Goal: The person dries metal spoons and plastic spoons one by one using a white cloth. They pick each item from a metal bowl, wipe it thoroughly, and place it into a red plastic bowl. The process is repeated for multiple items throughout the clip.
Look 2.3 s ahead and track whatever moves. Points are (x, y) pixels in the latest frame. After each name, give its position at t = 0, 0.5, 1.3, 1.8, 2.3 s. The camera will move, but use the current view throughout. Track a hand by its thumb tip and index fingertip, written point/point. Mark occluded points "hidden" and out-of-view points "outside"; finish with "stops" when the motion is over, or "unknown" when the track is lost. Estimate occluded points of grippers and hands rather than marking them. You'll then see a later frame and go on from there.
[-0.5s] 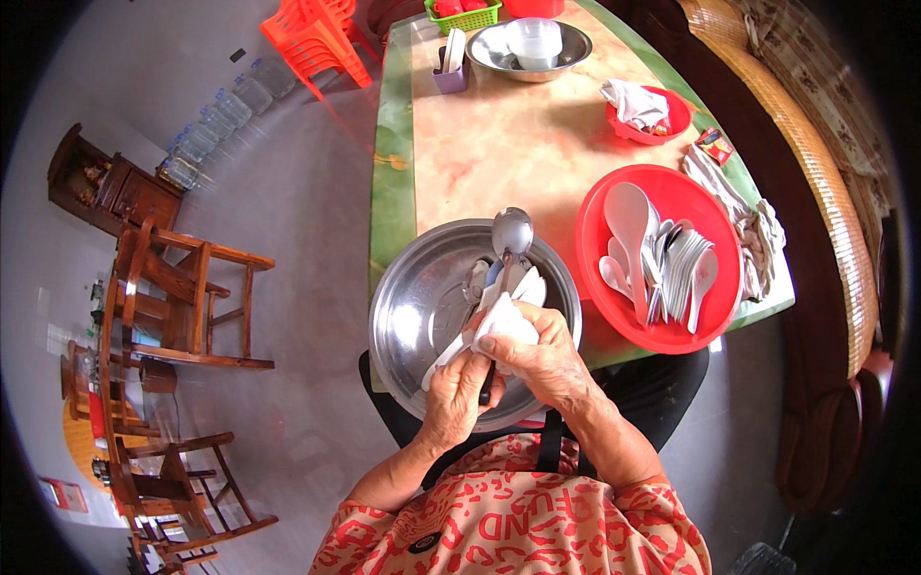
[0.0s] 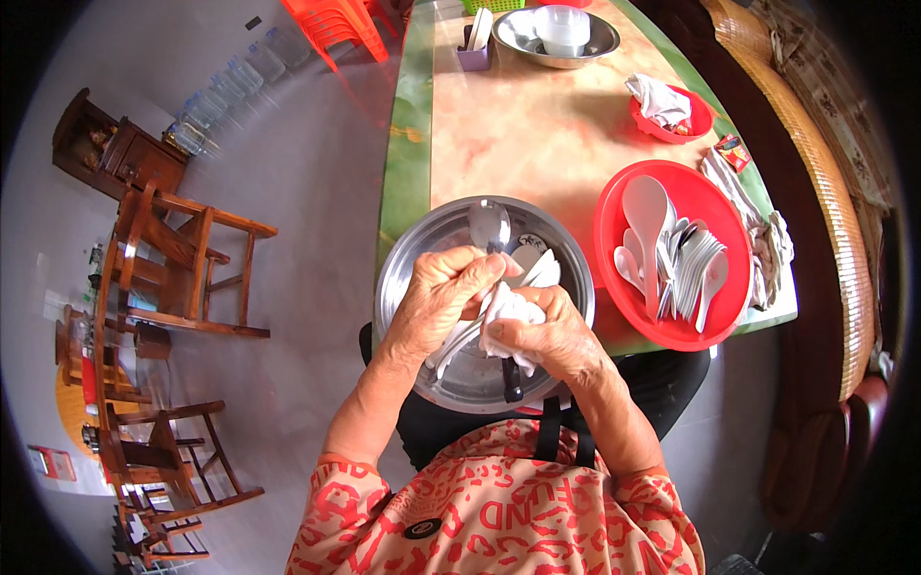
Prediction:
metal spoon with black handle: (499, 285) (488, 288) (466, 281) (462, 276) (477, 281)
white wiping cloth: (512, 319) (514, 366) (542, 318) (508, 367) (511, 318)
left hand: (500, 259)/(512, 274) (488, 252)/(497, 274) (454, 237)/(466, 257) (454, 230)/(469, 251) (469, 242)/(483, 261)
right hand: (497, 327)/(489, 326) (501, 380)/(491, 373) (523, 336)/(519, 304) (510, 383)/(479, 356) (485, 337)/(478, 293)

